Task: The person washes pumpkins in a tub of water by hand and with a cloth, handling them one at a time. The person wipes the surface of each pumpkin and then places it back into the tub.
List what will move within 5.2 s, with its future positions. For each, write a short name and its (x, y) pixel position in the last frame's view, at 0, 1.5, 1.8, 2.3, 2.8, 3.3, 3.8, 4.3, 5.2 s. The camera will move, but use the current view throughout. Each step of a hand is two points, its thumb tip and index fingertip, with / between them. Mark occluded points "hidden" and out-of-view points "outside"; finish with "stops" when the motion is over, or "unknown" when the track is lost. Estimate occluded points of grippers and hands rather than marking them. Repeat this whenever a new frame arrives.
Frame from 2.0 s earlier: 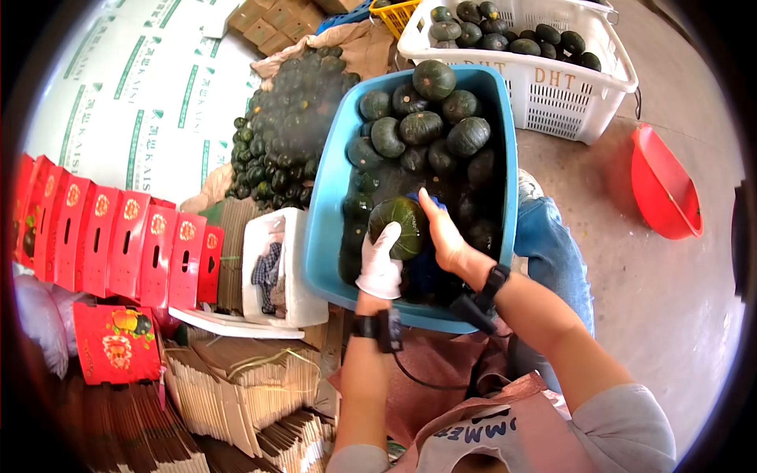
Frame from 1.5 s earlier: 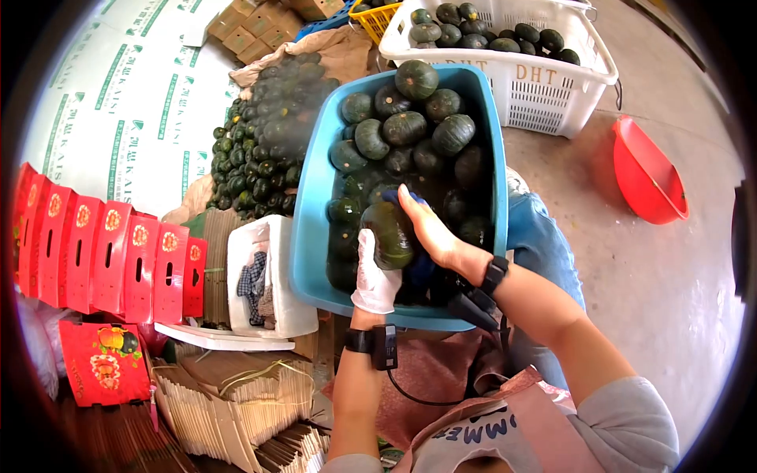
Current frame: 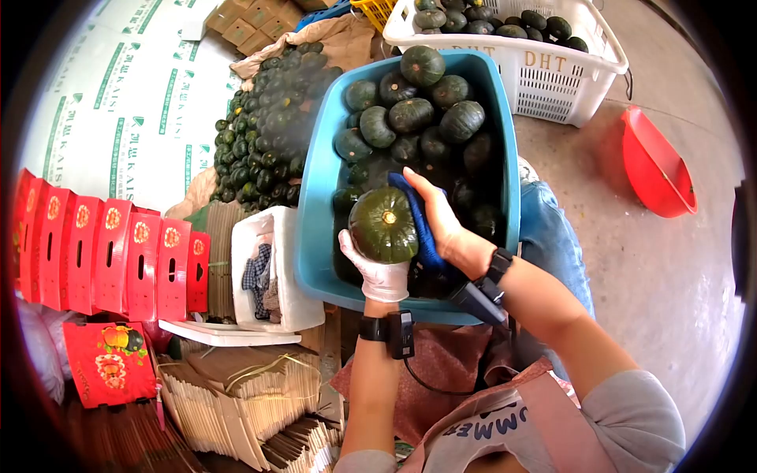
blue cloth: (420, 225) (449, 259) (451, 270) (440, 211) (445, 220) (435, 237) (433, 242) (434, 206) (411, 202)
dark green pumpkin: (384, 225) (410, 239) (415, 244) (436, 249) (407, 207) (401, 238) hidden hidden hidden
dark green ribbed pumpkin: hidden (385, 187) (385, 187) (385, 187) (385, 187) (385, 187) (383, 183) (381, 176) (381, 226)
left hand: (340, 226)/(373, 196) (428, 264)/(394, 206) (431, 271)/(394, 229) (420, 229)/(436, 225) (380, 217)/(397, 194) (371, 219)/(401, 212) (406, 173)/(377, 172) (396, 179)/(395, 174) (345, 216)/(375, 195)
right hand: (406, 167)/(384, 187) (420, 201)/(407, 220) (421, 207)/(418, 223) (425, 208)/(421, 213) (433, 170)/(418, 174) (436, 265)/(444, 259) (445, 269)/(442, 262) (425, 230)/(425, 196) (399, 196)/(389, 197)

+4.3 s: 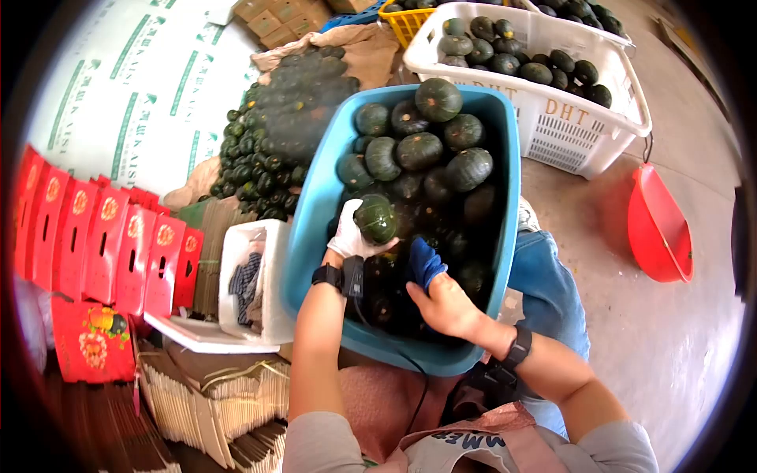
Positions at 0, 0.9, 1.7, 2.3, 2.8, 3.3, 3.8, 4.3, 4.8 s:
blue cloth: (423, 263) (402, 252) (388, 275) (389, 278) (406, 274) (373, 280) (413, 260) (419, 271) (414, 296)
dark green ribbed pumpkin: (376, 219) (367, 274) (353, 281) (340, 280) (356, 270) (343, 277) (381, 295) (384, 271) (380, 269)
left hand: (391, 223)/(392, 215) (334, 258)/(367, 239) (317, 262)/(351, 243) (312, 268)/(332, 246) (368, 270)/(336, 230) (321, 258)/(351, 240) (396, 286)/(374, 250) (409, 288)/(384, 252) (406, 274)/(357, 254)
right hand: (410, 286)/(416, 250) (389, 247)/(381, 242) (368, 317)/(369, 274) (370, 312)/(367, 280) (398, 296)/(383, 267) (365, 321)/(353, 282) (410, 213)/(381, 227) (396, 229)/(398, 241) (419, 231)/(384, 245)

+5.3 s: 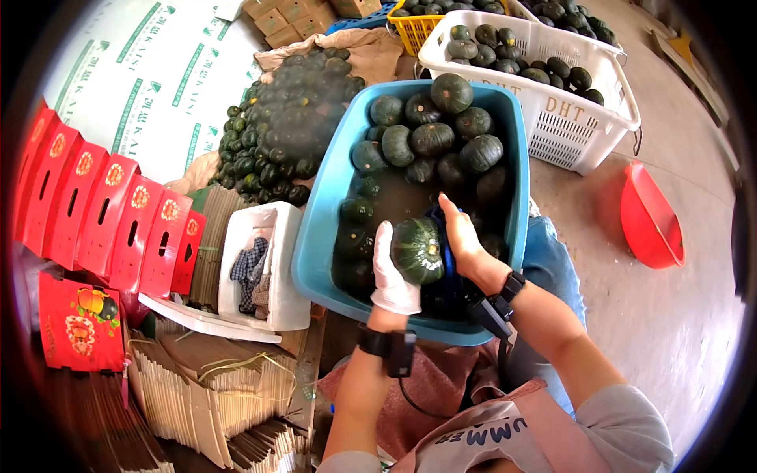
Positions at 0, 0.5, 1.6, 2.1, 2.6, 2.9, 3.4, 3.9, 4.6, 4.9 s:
blue cloth: (444, 242) (441, 261) (446, 253) (440, 228) (440, 224) (429, 239) (428, 230) (447, 274) (416, 245) (445, 256)
dark green ribbed pumpkin: (418, 250) (418, 239) (252, 130) hidden hidden hidden hidden hidden hidden hidden
green pumpkin with orange patch: hidden hidden hidden hidden (419, 237) (422, 237) (427, 237) (433, 237) (392, 243) (429, 260)
left hand: (377, 222)/(408, 216) (399, 232)/(404, 217) (339, 157)/(341, 151) (410, 261)/(387, 228) (444, 245)/(412, 215) (425, 238)/(421, 235) (437, 247)/(422, 234) (440, 247)/(403, 205) (370, 224)/(390, 216) (425, 245)/(430, 229)
right hand: (436, 196)/(427, 217) (444, 199)/(419, 216) (438, 228)/(441, 225) (432, 228)/(438, 207) (435, 211)/(420, 205) (412, 266)/(414, 224) (418, 232)/(412, 234) (454, 193)/(417, 217) (415, 276)/(401, 244) (432, 198)/(419, 228)

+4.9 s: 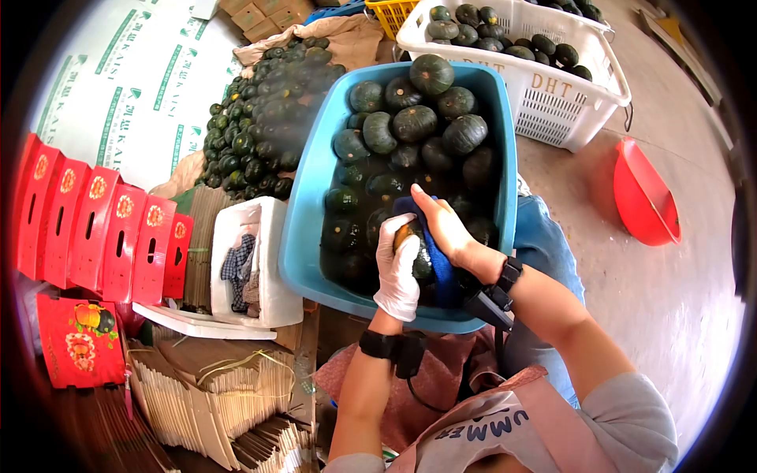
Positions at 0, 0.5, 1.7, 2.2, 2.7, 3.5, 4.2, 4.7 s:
blue cloth: (431, 242) (425, 259) (426, 212) (453, 271) (460, 257) (465, 230) (418, 203) (416, 160)
green pumpkin with orange patch: (413, 248) (408, 224) hidden hidden hidden hidden hidden hidden
left hand: (408, 233)/(412, 216) (376, 228)/(374, 193) (237, 143)/(254, 123) (395, 379)/(460, 345) (474, 343)/(473, 340) (480, 373)/(478, 371) (465, 352)/(467, 349) (411, 367)/(399, 358)
right hand: (412, 183)/(401, 215) (438, 186)/(398, 200) (431, 215)/(413, 183) (474, 251)/(469, 249) (475, 248)/(470, 236) (460, 230)/(449, 213) (422, 170)/(417, 153) (397, 138)/(393, 111)

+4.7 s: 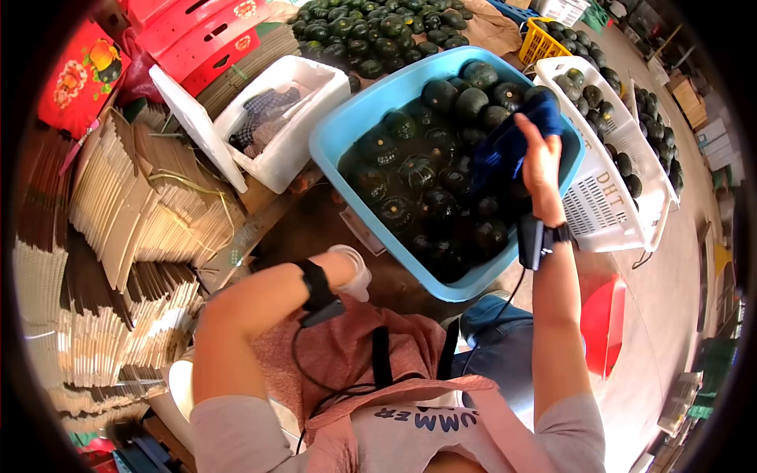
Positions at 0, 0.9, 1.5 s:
blue cloth: (513, 140) (463, 147) (460, 148)
left hand: (365, 296)/(355, 283) (417, 127)/(401, 117) (422, 152)/(415, 150)
right hand: (517, 114)/(527, 98) (439, 174)/(445, 169) (443, 164)/(451, 166)

